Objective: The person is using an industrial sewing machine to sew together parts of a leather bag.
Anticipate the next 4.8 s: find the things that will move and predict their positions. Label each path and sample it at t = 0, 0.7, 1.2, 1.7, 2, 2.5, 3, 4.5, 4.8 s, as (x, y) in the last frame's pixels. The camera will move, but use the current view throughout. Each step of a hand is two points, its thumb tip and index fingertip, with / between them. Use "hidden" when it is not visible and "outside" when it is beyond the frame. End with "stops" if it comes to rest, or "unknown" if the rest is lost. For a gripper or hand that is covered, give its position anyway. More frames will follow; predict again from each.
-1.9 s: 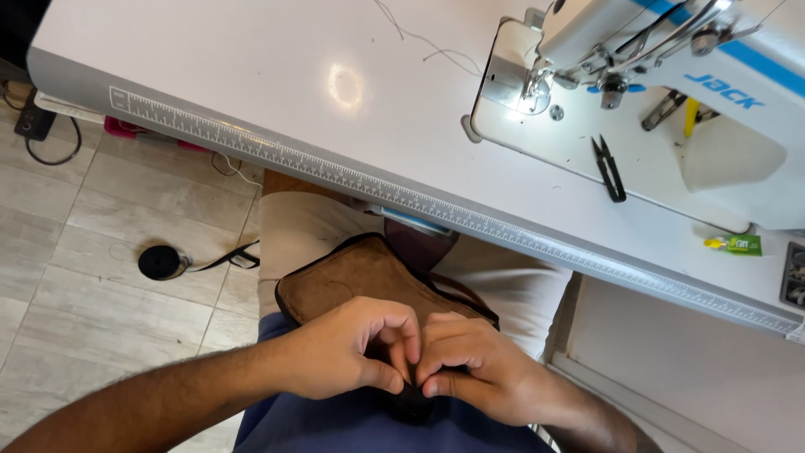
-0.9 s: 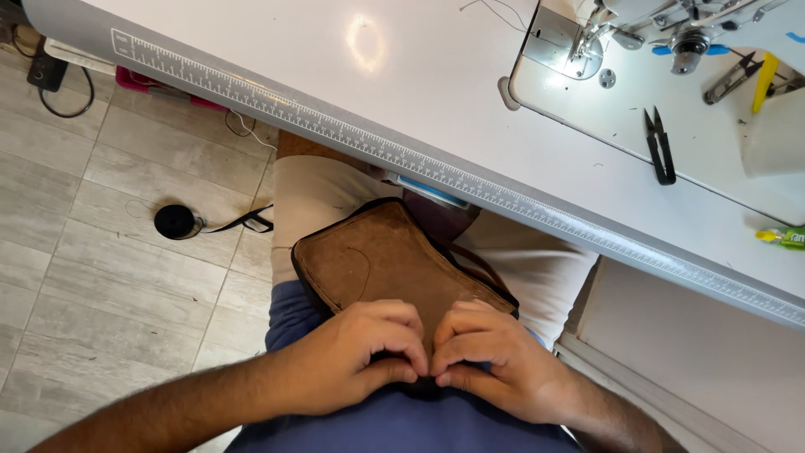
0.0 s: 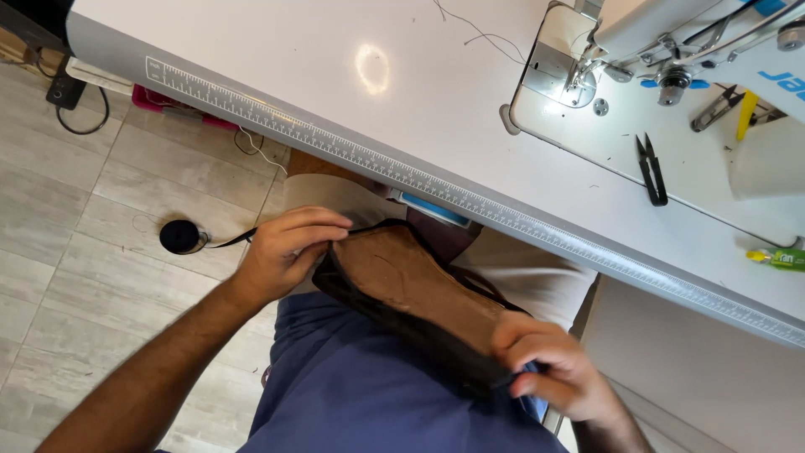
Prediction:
brown leather bag with black sides: (418, 299) (474, 301) (470, 287) (471, 292) (469, 285) (446, 289) (440, 295) (419, 79) (406, 111)
left hand: (330, 237)/(348, 236) (449, 312)/(458, 306) (474, 328)/(480, 311) (474, 331)/(471, 316) (473, 316)/(457, 323) (453, 343)/(445, 350) (449, 353)/(436, 351) (456, 248)/(401, 236) (435, 170)/(408, 156)
right hand: (515, 386)/(515, 381) (581, 323)/(567, 291) (481, 321)/(482, 318) (491, 324)/(488, 326) (483, 332)/(476, 326) (464, 346)/(462, 353) (455, 352)/(462, 362) (490, 178)/(483, 187) (479, 189)/(468, 196)

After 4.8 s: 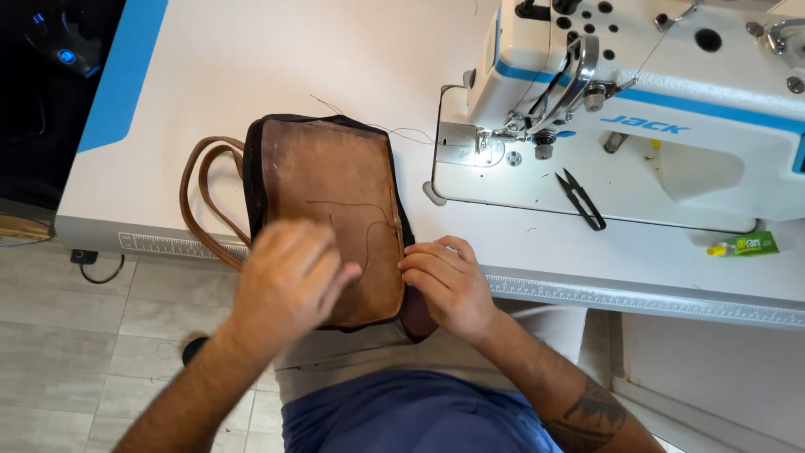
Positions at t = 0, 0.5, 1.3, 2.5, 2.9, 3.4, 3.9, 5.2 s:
brown leather bag with black sides: (327, 220) (330, 214) (324, 209) (299, 215) (307, 229) (307, 229) (307, 229) (328, 243)
black thread snips: (581, 200) (581, 200) (563, 193) (414, 217) (444, 223) (417, 227) (422, 232) (505, 199)
left hand: (357, 267)/(332, 261) (383, 226)/(384, 195) (386, 193)/(385, 200) (349, 206)/(364, 207) (372, 243)/(363, 227) (371, 221)/(370, 223) (342, 215)/(347, 227) (336, 144)/(342, 165)
right hand: (405, 270)/(402, 276) (423, 260)/(419, 262) (552, 196)/(559, 177) (389, 217)/(413, 221) (426, 218)/(436, 226) (403, 230)/(418, 224) (401, 229)/(425, 229) (492, 203)/(500, 184)

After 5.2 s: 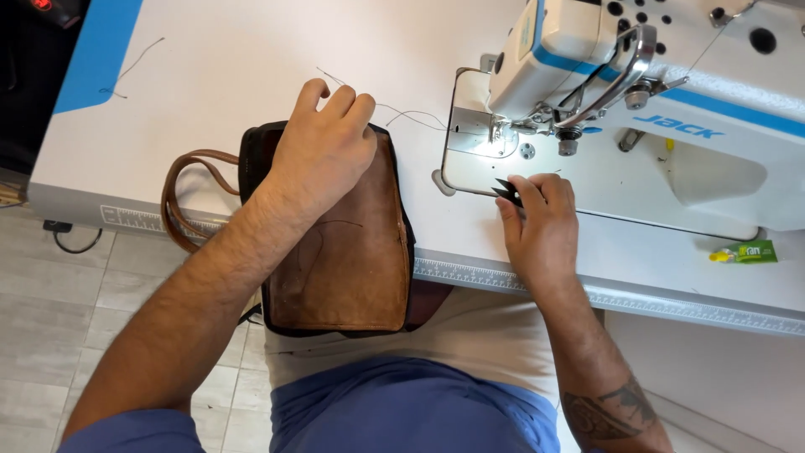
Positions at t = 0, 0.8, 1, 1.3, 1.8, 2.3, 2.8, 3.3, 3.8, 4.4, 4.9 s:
brown leather bag with black sides: (331, 232) (329, 230) (328, 229) (326, 225) (338, 233) (349, 247) (348, 247) (346, 251) (341, 252) (344, 273) (386, 318)
black thread snips: (516, 195) (515, 196) (514, 197) (518, 198) (484, 203) (423, 166) (414, 158) (406, 164) (410, 178) (386, 282) (416, 298)
left hand: (344, 126)/(349, 149) (336, 123)/(343, 141) (332, 137)/(334, 145) (329, 120)/(332, 132) (372, 127)/(359, 129) (392, 141)/(383, 148) (393, 140)/(383, 147) (389, 145)/(381, 149) (374, 152)/(376, 136) (362, 215)/(368, 222) (376, 281)/(383, 282)
right hand: (503, 199)/(512, 179) (501, 199)/(513, 179) (501, 200)/(513, 180) (505, 202)/(516, 182) (465, 205)/(477, 188) (411, 163)/(431, 166) (412, 160)/(428, 168) (393, 173)/(418, 176) (398, 176)/(422, 186) (371, 283)/(382, 270) (396, 299)/(410, 287)

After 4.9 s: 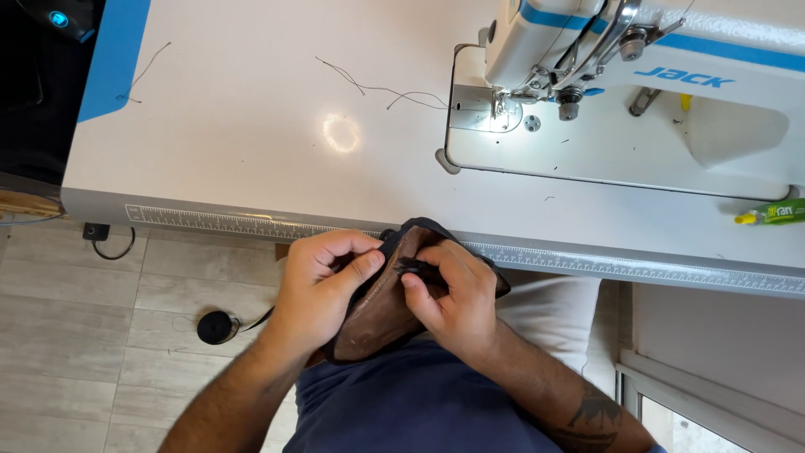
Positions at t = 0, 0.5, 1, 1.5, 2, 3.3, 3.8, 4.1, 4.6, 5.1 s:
brown leather bag with black sides: (396, 292) (405, 296) (355, 298) (351, 168) (351, 168) (334, 189) (313, 198) (303, 192) (283, 176) (268, 172)
black thread snips: (423, 269) (443, 287) (553, 285) (525, 257) (518, 261) (422, 317) (414, 266) (405, 248) (337, 229) (321, 253)
left hand: (382, 253)/(390, 254) (390, 262)/(398, 265) (316, 232)/(319, 232) outside (358, 242)/(362, 188) (355, 286)/(366, 282) (316, 248)/(325, 252) (297, 261)/(304, 269) (284, 235)/(299, 244) (263, 227)/(278, 239)
right hand: (403, 270)/(417, 259) (428, 282)/(427, 278) (550, 290)/(535, 270) (517, 255)/(514, 246) (501, 258)/(507, 243) (406, 332)/(414, 299) (395, 269)/(411, 254) (385, 247)/(405, 239) (335, 239)/(350, 223) (328, 252)/(353, 247)

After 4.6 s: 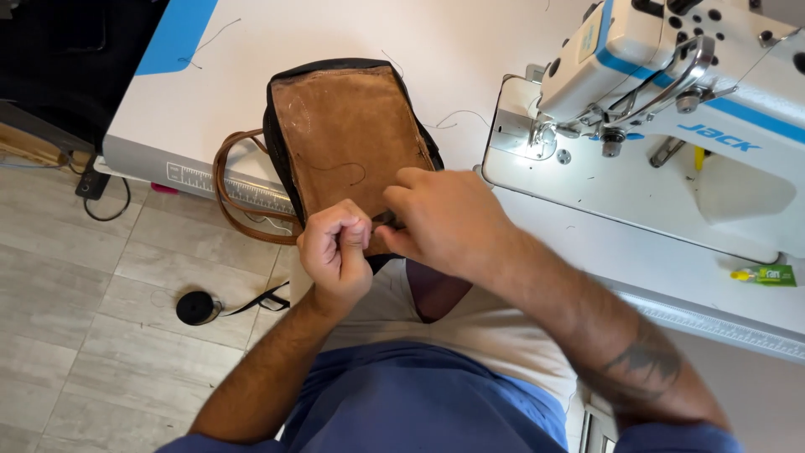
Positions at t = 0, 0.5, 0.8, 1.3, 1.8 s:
brown leather bag with black sides: (353, 161) (337, 155) (339, 155) (338, 157) (349, 169)
black thread snips: (390, 220) (366, 241) (370, 233) (385, 244) (402, 266)
left hand: (354, 214)/(364, 225) (334, 204)/(343, 218) (335, 203)/(343, 216) (326, 210)/(339, 221) (217, 167)/(180, 136)
right hand: (387, 229)/(404, 216) (373, 241)/(399, 240) (372, 233)/(401, 232) (378, 255)/(397, 229) (422, 247)/(425, 251)

